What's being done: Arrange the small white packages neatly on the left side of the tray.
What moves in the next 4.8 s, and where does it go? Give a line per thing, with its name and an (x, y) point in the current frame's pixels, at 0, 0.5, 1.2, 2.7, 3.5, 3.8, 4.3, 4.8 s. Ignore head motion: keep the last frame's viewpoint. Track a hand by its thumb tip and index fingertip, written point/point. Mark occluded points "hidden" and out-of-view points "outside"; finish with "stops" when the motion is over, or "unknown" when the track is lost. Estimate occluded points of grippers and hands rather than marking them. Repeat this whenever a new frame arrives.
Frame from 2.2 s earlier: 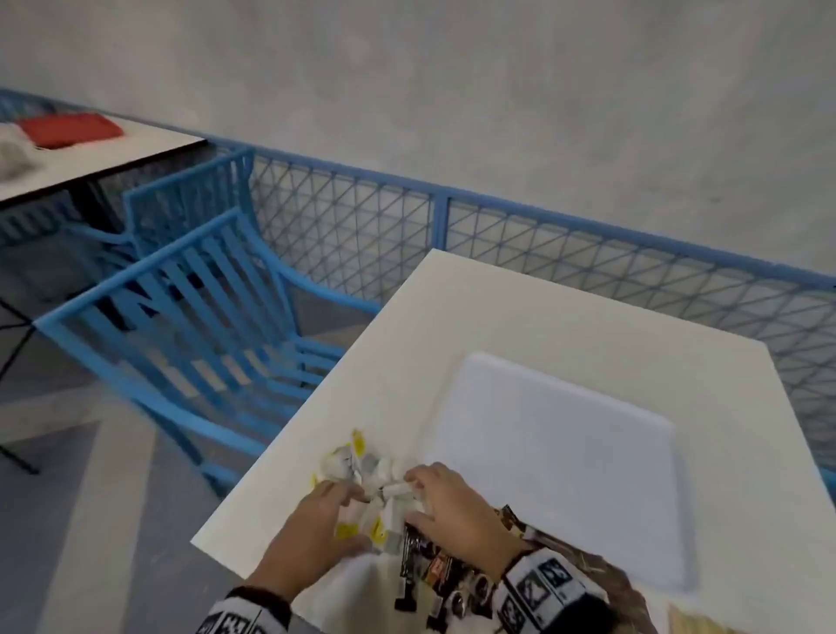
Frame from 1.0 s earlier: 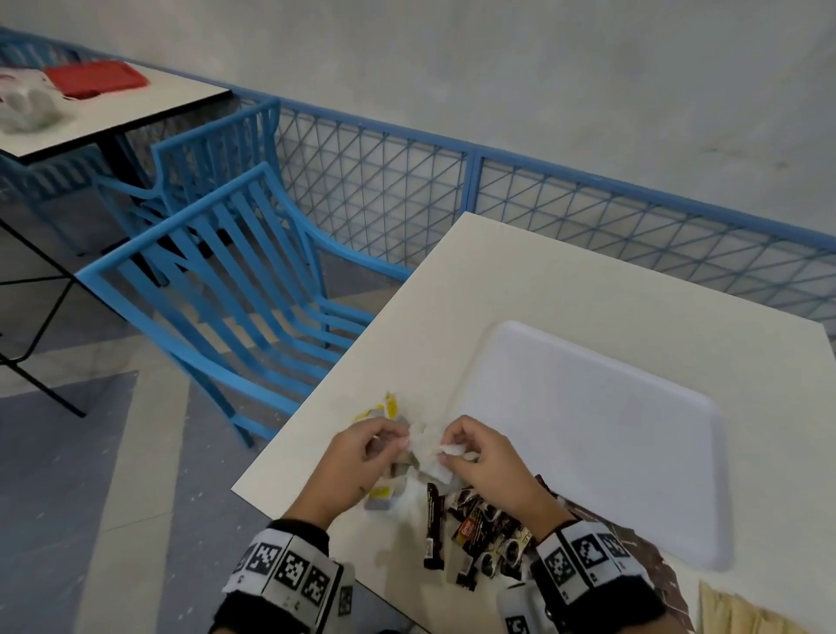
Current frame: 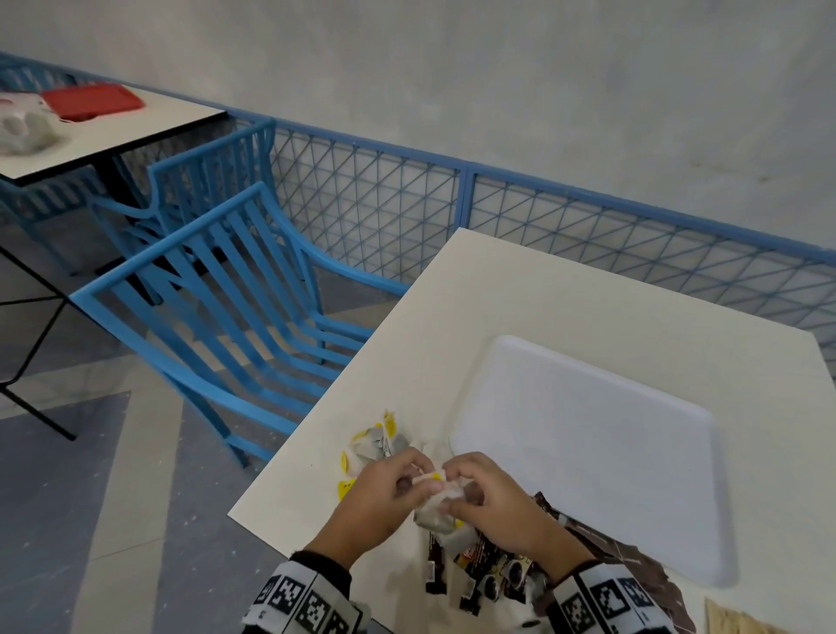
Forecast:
white tea bag: hidden hidden hidden (576, 394) (519, 331) (510, 332) (510, 328) (518, 306)
white tea bag with yellow tag: hidden hidden hidden (551, 433) (464, 386) (469, 383) (476, 366) (484, 354)
white tea bag with yellow tag: hidden hidden hidden (529, 406) (443, 367) (441, 367) (446, 357) (447, 346)
left hand: (440, 482)/(436, 480) (355, 484)/(336, 477) (449, 453)/(454, 465) (554, 440)/(563, 419) (460, 386)/(464, 365) (464, 386)/(468, 365) (473, 366)/(473, 357) (480, 347)/(484, 351)
right hand: (437, 501)/(438, 481) (480, 488)/(487, 483) (462, 484)/(468, 478) (563, 409)/(557, 402) (516, 349)/(528, 349) (514, 346)/(519, 347) (515, 340)/(522, 344) (488, 369)/(484, 368)

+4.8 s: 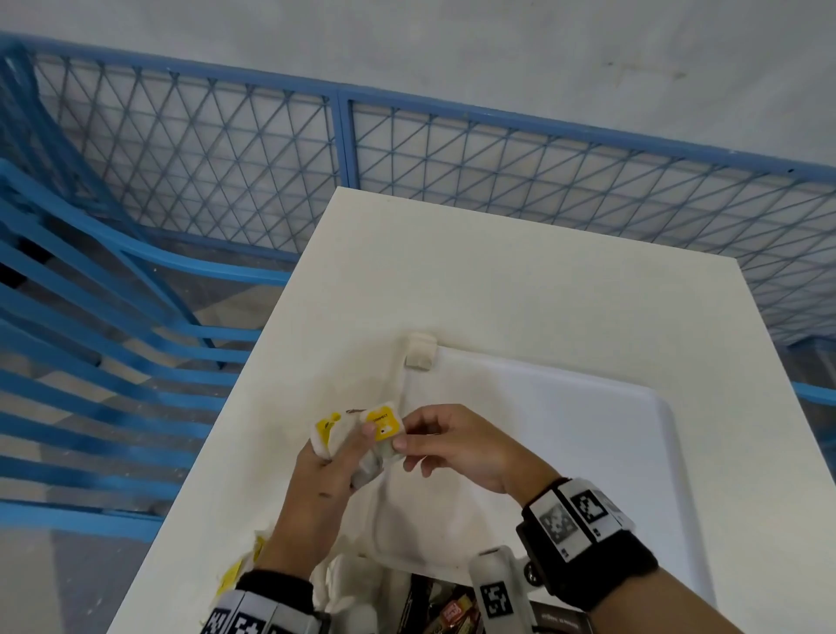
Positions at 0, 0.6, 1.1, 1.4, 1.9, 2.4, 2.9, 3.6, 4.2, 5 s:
white tea bag with yellow tag: (384, 426) (457, 350) (449, 349) stops
white tea bag: hidden hidden hidden (381, 431) (398, 423) (422, 361) stops
white tea bag: hidden hidden hidden hidden hidden (360, 437) (373, 435) (387, 430) (399, 428) (447, 363)
white tea bag with yellow tag: (327, 429) (325, 433) (330, 436) (332, 431) (335, 430) (326, 432) (333, 440) (327, 441) (345, 444) (323, 436)
left hand: (377, 420)/(385, 413) (363, 443)/(367, 420) (378, 438)/(372, 419) (379, 432)/(373, 413) (373, 435)/(376, 420) (359, 442)/(364, 419) (372, 445)/(370, 415) (376, 431)/(376, 416) (385, 443)/(403, 423) (363, 428)/(377, 416)
right hand: (395, 443)/(390, 439) (457, 366)/(471, 361) (449, 364)/(475, 351) (436, 365)/(445, 365) (408, 445)/(404, 438) (425, 383)/(442, 374) (417, 378)/(440, 368) (403, 440)/(408, 437) (407, 450)/(408, 442) (454, 378)/(459, 377)

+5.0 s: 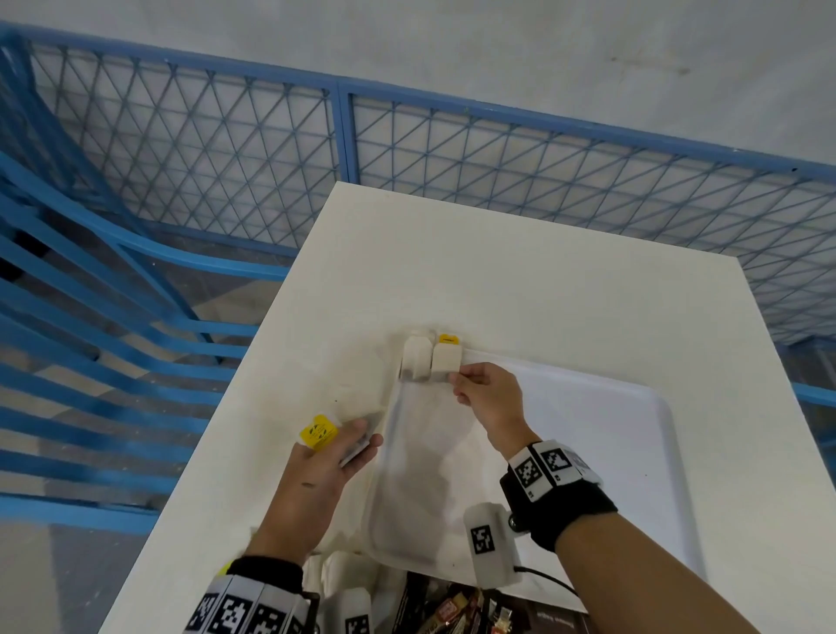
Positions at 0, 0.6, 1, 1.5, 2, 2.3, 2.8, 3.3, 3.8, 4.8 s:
white tea bag: hidden (373, 408) (377, 416) (418, 376) (412, 372) stops
white tea bag with yellow tag: hidden hidden hidden (349, 426) (360, 422) (380, 422) (429, 406) (444, 387) (485, 362) (443, 377)
white tea bag with yellow tag: (319, 433) (330, 422) (335, 432) (320, 422) (327, 420) (347, 417) (388, 387) (408, 397) (396, 398) (414, 385)
left hand: (360, 425)/(374, 413) (368, 424)/(378, 416) (375, 434)/(383, 430) (346, 428)/(359, 425) (353, 429)/(366, 420) (367, 422)/(383, 416) (396, 400)/(398, 396) (408, 409)/(415, 384) (403, 400)/(393, 405) (403, 384)/(404, 368)
right hand: (452, 375)/(457, 375) (445, 366)/(449, 368) (388, 428)/(382, 421) (421, 391)/(439, 381) (416, 376)/(441, 371) (383, 425)/(382, 428) (435, 415)/(434, 407) (453, 400)/(452, 393) (489, 378)/(491, 371) (446, 389)/(469, 375)

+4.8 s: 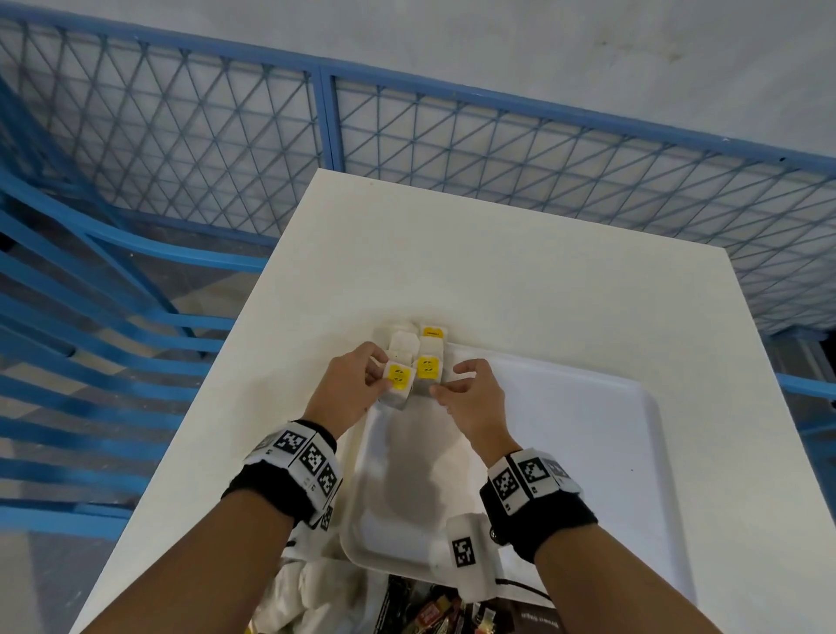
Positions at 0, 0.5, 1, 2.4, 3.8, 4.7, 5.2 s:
white tea bag: hidden hidden hidden hidden hidden (382, 511) (417, 517)
white tea bag with yellow tag: hidden hidden hidden hidden (377, 551) (328, 534) (367, 565)
left hand: (385, 381)/(386, 364) (338, 378)/(337, 369) (188, 631)/(175, 604) (245, 556)/(237, 552) (330, 579)/(319, 546) (341, 557)/(364, 513) (368, 591)/(402, 519)
right hand: (430, 385)/(454, 370) (435, 395)/(443, 392) (278, 597)/(281, 564) (341, 595)/(333, 532) (387, 557)/(372, 543) (398, 498)/(396, 507) (404, 518)/(430, 514)

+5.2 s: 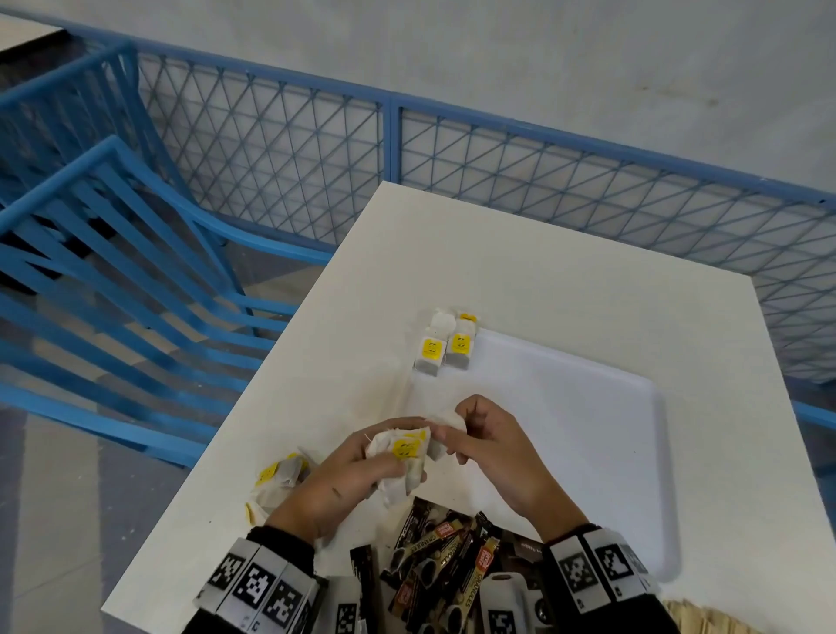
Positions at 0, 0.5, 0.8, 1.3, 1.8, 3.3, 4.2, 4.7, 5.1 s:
white tea bag: (445, 430) (429, 400) (452, 369) (451, 353) (453, 343) stops
white tea bag with yellow tag: (406, 452) (396, 433) (378, 415) (369, 411) (373, 411) (330, 417) (354, 413) (386, 417) (416, 410)
left hand: (406, 467)/(435, 428) (404, 450)/(423, 414) (387, 433)/(401, 409) (375, 427)/(391, 415) (386, 419)/(396, 406) (332, 412)/(350, 397) (356, 415)/(361, 413) (377, 407)/(389, 416) (375, 417)/(384, 413)
right hand: (435, 432)/(455, 431) (430, 435)/(429, 429) (457, 395)/(467, 388) (459, 371)/(484, 361) (439, 377)/(450, 368) (427, 393)/(431, 386) (417, 370)/(430, 369) (383, 422)/(396, 423) (414, 404)/(420, 408)

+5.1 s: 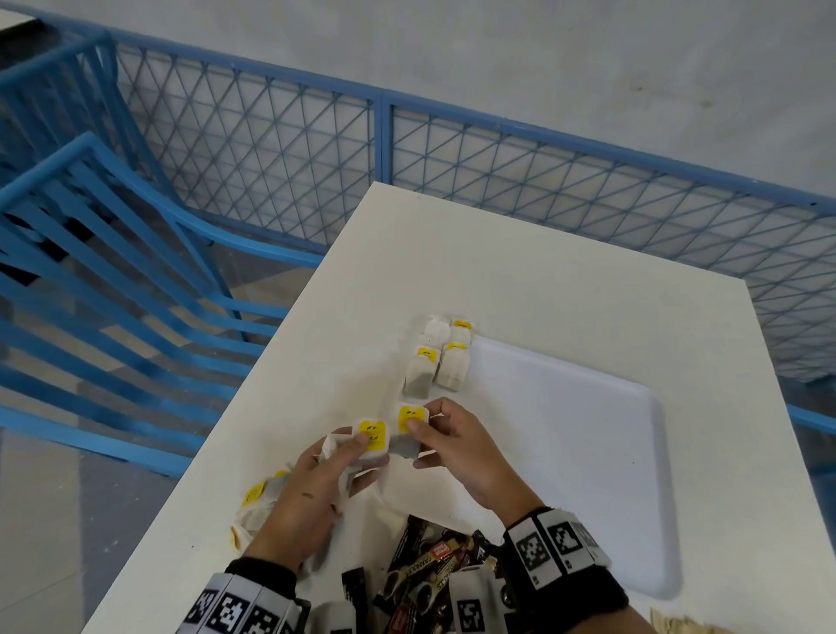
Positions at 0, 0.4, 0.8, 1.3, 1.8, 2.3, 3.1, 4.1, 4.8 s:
white tea bag with yellow tag: (410, 427) (397, 420) (442, 387) (446, 378) stops
white tea bag with yellow tag: (372, 441) (378, 446) (364, 440) (370, 437) (379, 434) (407, 403) (418, 388) stops
white tea bag: hidden hidden hidden hidden hidden (336, 457) (351, 451) (437, 412) (442, 392)
white tea bag: hidden hidden hidden hidden hidden hidden hidden (339, 489) (351, 463)
left hand: (367, 435)/(377, 429) (378, 437)/(389, 429) (357, 433)/(372, 430) (364, 431)/(368, 433) (372, 428)/(383, 439) (354, 445)/(367, 439) (360, 446)/(370, 442) (353, 460)/(363, 440) (362, 452)/(368, 447)
right hand: (408, 420)/(414, 424) (401, 446)/(402, 436) (442, 408)/(449, 405) (447, 392)/(462, 389) (376, 451)/(378, 436) (407, 427)/(404, 417) (411, 395)/(430, 391) (436, 430)/(441, 427) (446, 400)/(461, 398)

